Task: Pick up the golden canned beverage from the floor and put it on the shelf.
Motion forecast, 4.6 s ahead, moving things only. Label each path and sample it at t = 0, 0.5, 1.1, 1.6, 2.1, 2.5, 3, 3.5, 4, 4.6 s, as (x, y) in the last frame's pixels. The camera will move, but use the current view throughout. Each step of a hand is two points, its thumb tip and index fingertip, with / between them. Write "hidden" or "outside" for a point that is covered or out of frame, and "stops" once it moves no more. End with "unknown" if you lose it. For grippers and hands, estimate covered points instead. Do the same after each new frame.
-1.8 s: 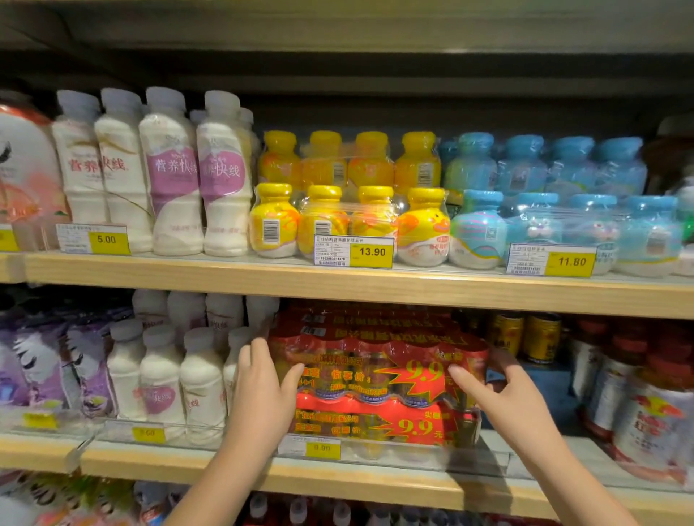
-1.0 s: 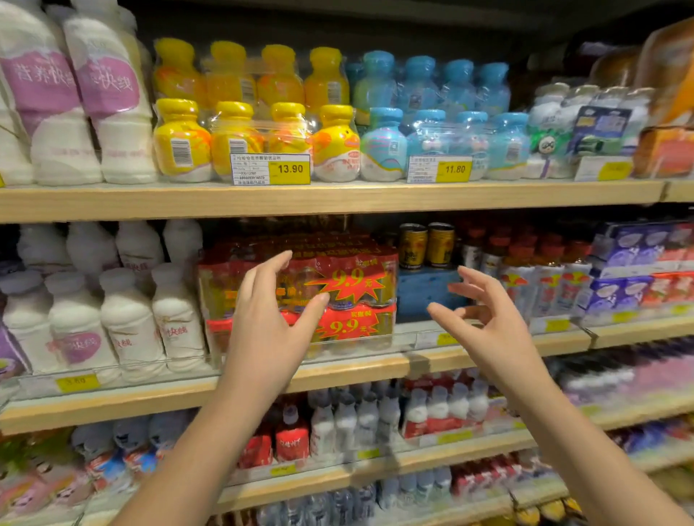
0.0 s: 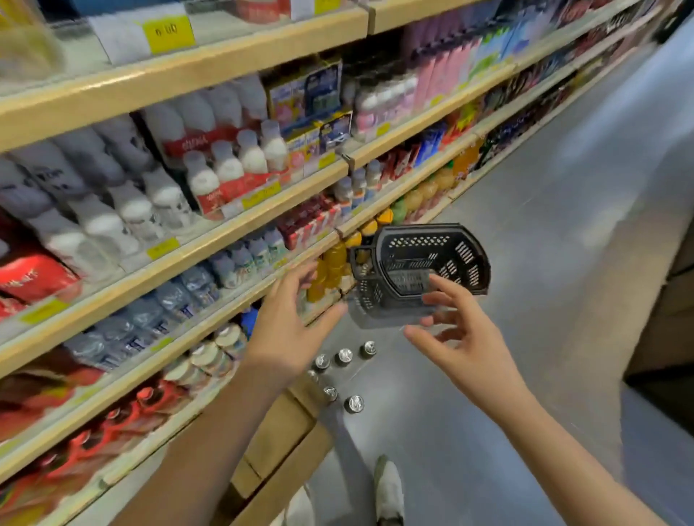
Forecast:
golden drink can: (329, 394) (329, 394) (329, 394) (329, 394) (329, 394) (332, 395) (332, 390) (337, 351) (338, 256) outside
golden drink can: (354, 405) (354, 405) (354, 405) (354, 405) (354, 405) (356, 402) (357, 395) (371, 349) (399, 253) outside
left hand: (345, 304)/(320, 263) (354, 355)/(339, 335) (337, 388)/(330, 367) (326, 401)/(319, 378) (337, 400)/(334, 378) (333, 402)/(335, 382) (335, 396)/(334, 377) (342, 363)/(338, 336) (360, 275)/(333, 231) unknown
right hand: (409, 329)/(426, 275) (394, 358)/(399, 327) (358, 390)/(361, 365) (354, 397)/(359, 371) (352, 408)/(355, 380) (352, 413)/(350, 387) (353, 406)/(354, 385) (365, 364)/(371, 339) (390, 280)/(398, 229) (447, 46)/outside

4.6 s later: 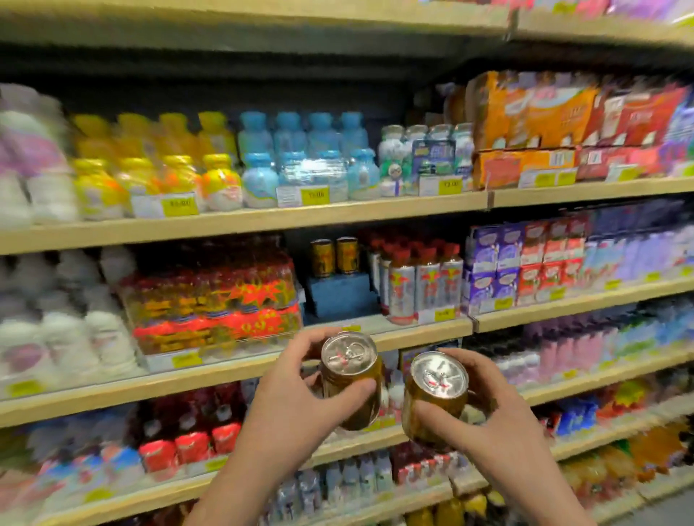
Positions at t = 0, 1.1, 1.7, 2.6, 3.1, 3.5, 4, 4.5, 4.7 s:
golden drink can: (351, 380) (326, 289) (321, 292) (313, 297) stops
golden drink can: (435, 396) (380, 295) (388, 288) (341, 293) stops
left hand: (374, 391)/(349, 331) (333, 290)/(319, 283) (322, 306)/(315, 287) (293, 321)/(281, 295) (286, 303)/(274, 280) (328, 324)/(319, 297) (415, 493)/(409, 460) outside outside
right hand: (414, 419)/(439, 357) (374, 318)/(386, 281) (381, 311)/(392, 279) (333, 298)/(342, 291) (333, 297)/(352, 280) (379, 311)/(393, 276) (466, 522)/(484, 475) outside outside

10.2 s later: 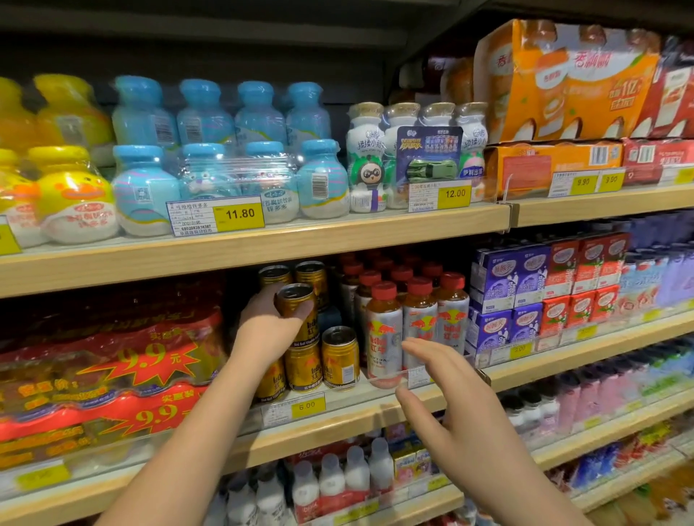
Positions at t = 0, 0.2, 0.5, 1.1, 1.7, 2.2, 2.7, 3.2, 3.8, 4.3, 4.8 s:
left hand: (308, 301)/(286, 284) (307, 302)/(283, 284) (308, 302)/(281, 282) (312, 349)/(282, 300) outside outside outside outside outside outside outside/(276, 517)
right hand: (397, 390)/(396, 341) (385, 385)/(385, 337) (378, 379)/(378, 331) (386, 404)/(400, 344) outside outside outside outside outside outside outside/(420, 515)

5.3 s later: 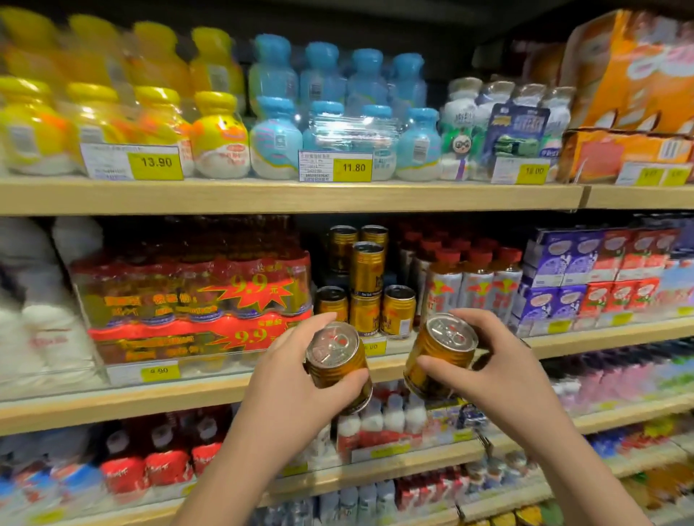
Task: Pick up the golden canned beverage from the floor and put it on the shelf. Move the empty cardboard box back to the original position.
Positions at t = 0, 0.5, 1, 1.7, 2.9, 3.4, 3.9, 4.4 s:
golden drink can: (338, 365) (336, 328) (336, 322) (342, 267) (336, 274) (333, 273) (333, 273) hidden
golden drink can: (441, 355) (410, 267) (399, 270) (403, 271) (403, 271) (403, 271) (403, 271) hidden
left hand: (370, 379)/(341, 308) (365, 338)/(337, 285) (366, 333)/(337, 276) (355, 263)/(335, 229) (344, 266)/(334, 244) (370, 271)/(359, 245) (156, 507)/(161, 445) outside
right hand: (420, 367)/(442, 316) (392, 270)/(409, 255) (388, 268)/(409, 243) (469, 295)/(476, 249) (476, 322)/(474, 283) (433, 321)/(427, 287) (328, 477)/(335, 412) outside

